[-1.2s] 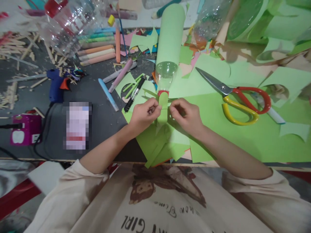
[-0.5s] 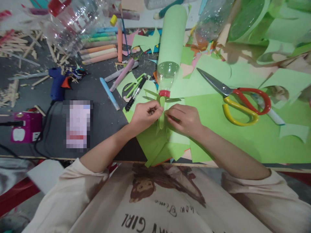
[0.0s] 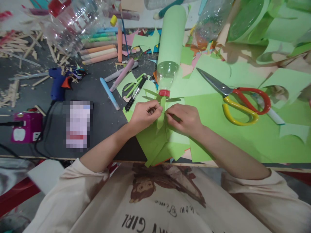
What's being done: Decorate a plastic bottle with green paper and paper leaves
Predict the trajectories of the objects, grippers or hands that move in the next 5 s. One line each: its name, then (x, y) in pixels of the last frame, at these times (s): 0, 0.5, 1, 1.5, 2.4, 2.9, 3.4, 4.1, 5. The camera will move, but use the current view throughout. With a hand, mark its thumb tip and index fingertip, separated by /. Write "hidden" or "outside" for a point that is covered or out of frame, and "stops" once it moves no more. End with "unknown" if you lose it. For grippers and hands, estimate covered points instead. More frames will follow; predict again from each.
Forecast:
green paper leaf cutout: (162, 113) (159, 117) (162, 114) (160, 111) (163, 101) (169, 108) (167, 108) stops
left hand: (161, 108)/(154, 116) (164, 106)/(152, 115) (162, 108)/(154, 116) (163, 105)/(152, 113) (165, 102)/(156, 106) (167, 113)/(168, 98) (160, 107)/(168, 103) (164, 108)/(162, 110) (161, 109)/(164, 106)
right hand: (167, 114)/(164, 117) (164, 117)/(161, 118) (169, 113)/(167, 120) (174, 104)/(176, 109) (172, 105)/(172, 110) (166, 117)/(178, 122) (164, 115)/(172, 118) (167, 111)/(166, 106) (172, 111)/(168, 111)

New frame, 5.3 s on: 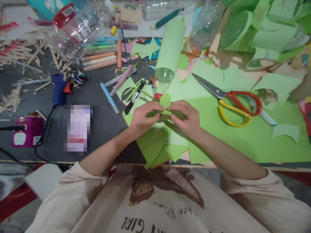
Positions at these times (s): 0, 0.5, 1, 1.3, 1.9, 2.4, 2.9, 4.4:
left hand: (161, 113)/(164, 113) (163, 111)/(163, 113) (162, 111)/(158, 112) (163, 114)/(161, 109) (167, 115)/(159, 119) (170, 114)/(158, 120) (171, 115)/(158, 118) (168, 112)/(159, 118)
right hand: (168, 113)/(164, 113) (166, 113)/(166, 115) (163, 115)/(170, 104) (165, 111)/(170, 113) (167, 110)/(175, 116) (167, 109)/(175, 116) stops

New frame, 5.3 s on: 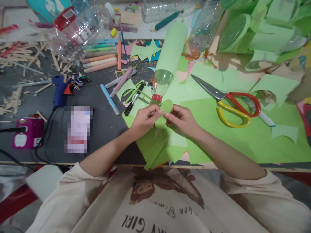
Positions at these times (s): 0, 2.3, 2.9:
brown paper sheet: hidden (225, 95) (183, 105)
left hand: (164, 110)/(155, 119) (168, 121)/(173, 106) (158, 112)/(163, 104)
right hand: (162, 115)/(168, 119) (239, 79)/(218, 85) (192, 110)/(189, 98)

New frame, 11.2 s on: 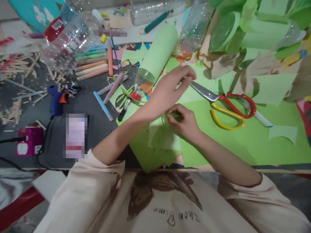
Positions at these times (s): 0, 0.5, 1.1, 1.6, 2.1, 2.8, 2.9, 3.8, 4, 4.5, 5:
green paper leaf cutout: (168, 118) (164, 107) (160, 106) (160, 107) (158, 106) (161, 109) (159, 108) (169, 101) (172, 101) (161, 117) (167, 111)
plastic bottle wrapped in green paper: (156, 58) (156, 58) (156, 58) (156, 58) (156, 58) (156, 58) (156, 58) (155, 60) (156, 69) (154, 94) (156, 96)
left hand: (190, 81)/(195, 84) (166, 116)/(165, 103) (157, 109)/(159, 111) (161, 110)/(160, 112) (156, 107)/(156, 107) (161, 110)/(157, 107) (160, 109)/(156, 109) (144, 97)/(136, 79) (154, 105)/(149, 88) (154, 125)/(152, 101) (155, 128)/(153, 102)
right hand: (168, 115)/(167, 117) (162, 103)/(166, 104) (158, 109)/(162, 109) (160, 109)/(162, 112) (161, 114)/(161, 115) (163, 109)/(164, 110) (164, 109)/(162, 106) (171, 101)/(172, 99) (170, 100)/(172, 100) (163, 119)/(163, 124) (172, 117)/(165, 118)

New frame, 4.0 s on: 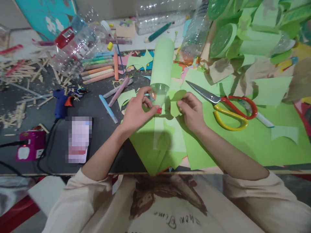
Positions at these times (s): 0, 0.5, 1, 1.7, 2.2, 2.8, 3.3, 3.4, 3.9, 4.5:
green paper leaf cutout: (177, 103) (168, 118) (174, 112) (172, 115) (176, 111) (169, 115) (166, 113) stops
plastic bottle wrapped in green paper: (161, 73) (159, 97) (161, 98) (164, 101) (163, 102) (158, 103) stops
blue hot glue gun: (62, 101) (62, 101) (62, 101) (62, 101) (62, 101) (62, 101) (62, 101) (62, 101) (59, 98) (118, 40)
left hand: (159, 107)/(155, 90) (160, 126)/(158, 102) (161, 129)/(159, 104) (160, 131)/(159, 106) (161, 131)/(159, 105) (159, 126)/(161, 109) (148, 120)/(148, 103) (134, 112)/(137, 104) (77, 103)/(59, 105) (128, 72)/(106, 35)
right hand: (175, 101)/(177, 101) (170, 120)/(170, 125) (180, 117)/(172, 119) (176, 118)/(169, 120) (180, 112)/(172, 113) (175, 118)/(167, 119) (171, 119)/(164, 121) (172, 118)/(165, 121) (172, 117)/(165, 121) (172, 117)/(167, 123)

